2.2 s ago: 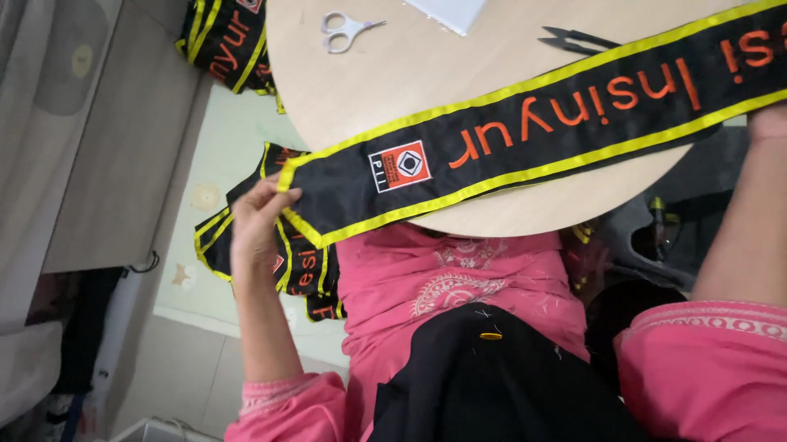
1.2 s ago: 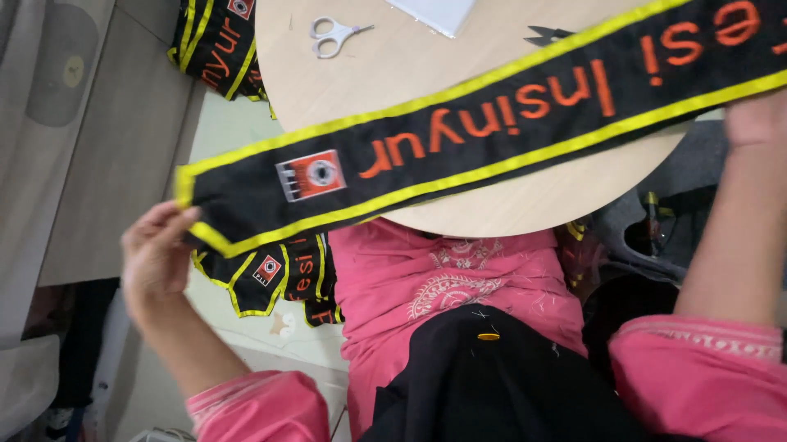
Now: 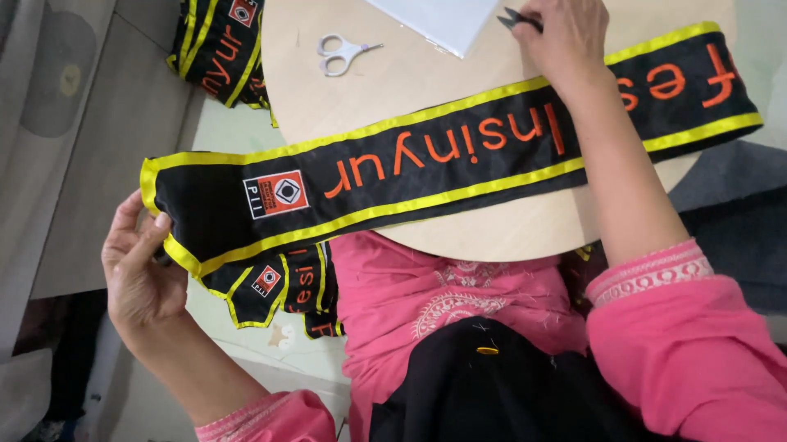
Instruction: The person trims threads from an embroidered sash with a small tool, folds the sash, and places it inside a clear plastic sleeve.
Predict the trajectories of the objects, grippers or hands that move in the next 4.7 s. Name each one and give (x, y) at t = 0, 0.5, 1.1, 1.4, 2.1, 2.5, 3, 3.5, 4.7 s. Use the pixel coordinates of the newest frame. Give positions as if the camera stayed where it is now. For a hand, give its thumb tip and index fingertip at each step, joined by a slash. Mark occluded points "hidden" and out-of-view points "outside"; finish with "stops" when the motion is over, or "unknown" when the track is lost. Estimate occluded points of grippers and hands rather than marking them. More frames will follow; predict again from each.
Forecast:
black embroidered sash with yellow trim: (443, 151) (434, 157) (439, 169) (552, 139) (607, 128) (603, 138) (604, 119) (594, 129) (575, 147)
left hand: (167, 216)/(146, 193) (140, 205)/(112, 173) (160, 195)/(133, 156) (509, 129)/(482, 68) (444, 194)/(489, 138) (441, 210)/(486, 141) (447, 196)/(484, 134) (435, 211)/(474, 137) (418, 205)/(460, 149)
right hand: (520, 24)/(524, 23) (447, 203)/(442, 176) (442, 226)/(442, 195) (467, 199)/(475, 158) (679, 114)/(704, 97) (667, 129)/(683, 133) (717, 81)/(730, 76) (672, 106)/(694, 72) (657, 112)/(660, 106)

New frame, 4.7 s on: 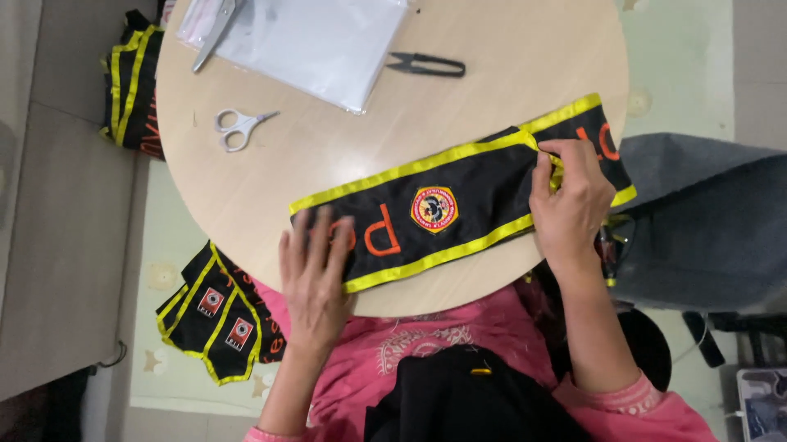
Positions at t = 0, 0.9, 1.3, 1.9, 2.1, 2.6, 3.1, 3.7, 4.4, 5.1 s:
black embroidered sash with yellow trim: (467, 199) (457, 198) (457, 189) (508, 166) (503, 187) (438, 287) (448, 287) (505, 194) (551, 148) (583, 121)
left hand: (330, 275)/(354, 219) (348, 258)/(274, 218) (391, 253)/(327, 183) (482, 192)/(462, 177) (472, 201)/(457, 192) (401, 293)/(428, 276) (406, 278)/(415, 259) (417, 96)/(429, 56) (470, 67)/(470, 70) (462, 61)/(470, 65)
right hand: (542, 152)/(541, 147) (396, 289)/(424, 213) (429, 264)/(428, 203) (490, 197)/(476, 201) (475, 251)/(471, 258) (471, 304)/(451, 266) (514, 291)/(488, 256) (541, 233)/(543, 215) (570, 193)/(588, 184) (601, 167)/(640, 182)

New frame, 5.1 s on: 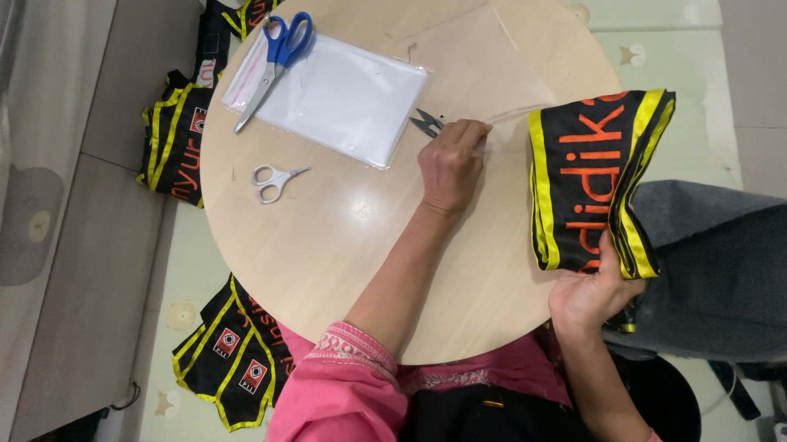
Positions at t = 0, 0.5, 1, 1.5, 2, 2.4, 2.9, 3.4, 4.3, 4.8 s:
black embroidered sash with yellow trim: (593, 182) (612, 186) (596, 189) (592, 184) (508, 287) (541, 322) (552, 297) (538, 295) (510, 286) (544, 276)
clear plastic sleeve: (480, 74) (451, 242) (363, 308) (389, 359) (321, 359) (325, 376) (370, 374) (416, 383) (358, 312) (362, 283)
left hand: (479, 129)/(487, 134) (400, 273)/(430, 281) (466, 297)/(453, 256) (420, 295)/(436, 286) (387, 276)/(382, 271) (396, 267)/(395, 264) (431, 277)/(434, 275) (450, 283)/(441, 255) (369, 279)/(303, 262) (390, 280)/(399, 286)
right hand: (612, 224)/(651, 238) (625, 235)/(654, 257) (604, 240)/(636, 253) (602, 242)/(630, 249) (548, 318)/(546, 309) (603, 333)/(597, 318) (597, 320)/(605, 294) (572, 319)/(586, 300) (543, 309)/(556, 293) (595, 330)/(583, 297)

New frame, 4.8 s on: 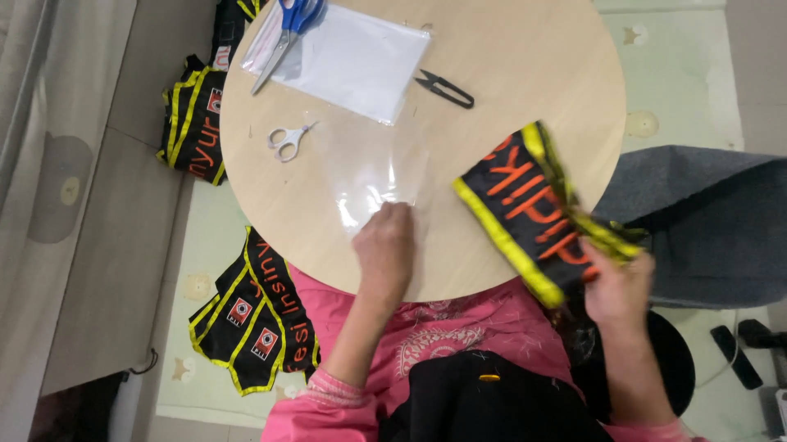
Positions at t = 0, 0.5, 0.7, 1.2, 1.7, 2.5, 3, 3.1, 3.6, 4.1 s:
black embroidered sash with yellow trim: (541, 215) (572, 236) (603, 237) (554, 266) (520, 292) (498, 268) (487, 278) (492, 273) (484, 290) (503, 265)
clear plastic sleeve: (373, 172) (414, 174) (432, 146) (410, 214) (421, 193) (465, 157) (434, 179) (429, 176) (428, 202) (462, 214)
left hand: (397, 220)/(405, 225) (464, 198)/(469, 189) (476, 204)/(486, 197) (473, 207)/(476, 208) (496, 212)/(491, 226) (440, 253)/(427, 240) (433, 269)/(416, 250) (440, 276)/(426, 259) (457, 258)/(448, 243) (475, 273)/(462, 243)
right hand: (589, 263)/(577, 231) (617, 279)/(607, 259) (613, 298)/(635, 267) (598, 299)/(593, 272) (578, 312)/(535, 289) (535, 300)/(534, 271) (520, 309)/(521, 277) (526, 302)/(530, 271) (527, 318)/(534, 280) (534, 294)/(555, 277)

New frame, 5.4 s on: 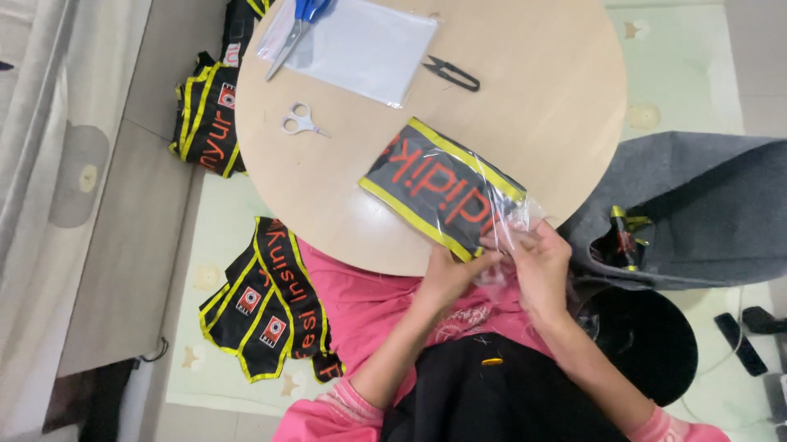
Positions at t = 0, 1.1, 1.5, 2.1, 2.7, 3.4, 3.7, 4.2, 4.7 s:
black embroidered sash with yellow trim: (443, 188) (438, 160) (441, 178) (441, 178) (441, 178) (441, 178) (441, 178) (451, 195) (451, 194)
clear plastic sleeve: (449, 193) (442, 167) (444, 177) (442, 180) (444, 179) (443, 191) (452, 194) stops
left hand: (503, 248)/(487, 221) (426, 210)/(411, 168) (409, 266)/(382, 222) (405, 250)/(370, 217) (406, 260)/(367, 219) (397, 253)/(367, 214) (374, 271)/(384, 239) (412, 287)/(427, 274) (414, 288)/(421, 279)
right hand: (489, 225)/(498, 222) (411, 194)/(421, 152) (405, 269)/(411, 259) (403, 275)/(417, 264) (403, 276)/(414, 262) (481, 339)/(487, 332) (512, 324)/(518, 327) (497, 278)/(499, 262) (499, 271)/(497, 266)

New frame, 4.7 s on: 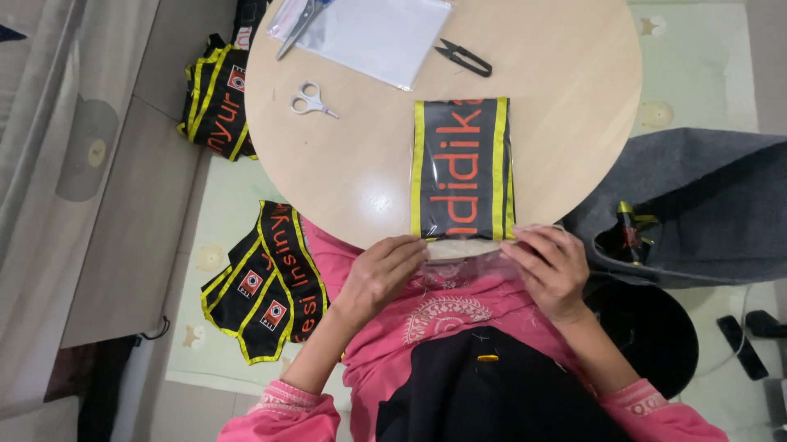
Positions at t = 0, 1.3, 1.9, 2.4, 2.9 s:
black embroidered sash with yellow trim: (462, 169) (471, 172) (471, 167) (469, 171) (504, 227)
clear plastic sleeve: (462, 176) (471, 172) (471, 167) (469, 171) (504, 227)
left hand: (420, 264)/(427, 257) (440, 308)/(433, 305) (472, 157)/(463, 120) (476, 162)/(463, 126) (464, 203)/(449, 177)
right hand: (506, 253)/(504, 248) (498, 327)/(477, 277) (463, 176)/(457, 135) (452, 175)/(453, 137) (487, 299)/(480, 240)

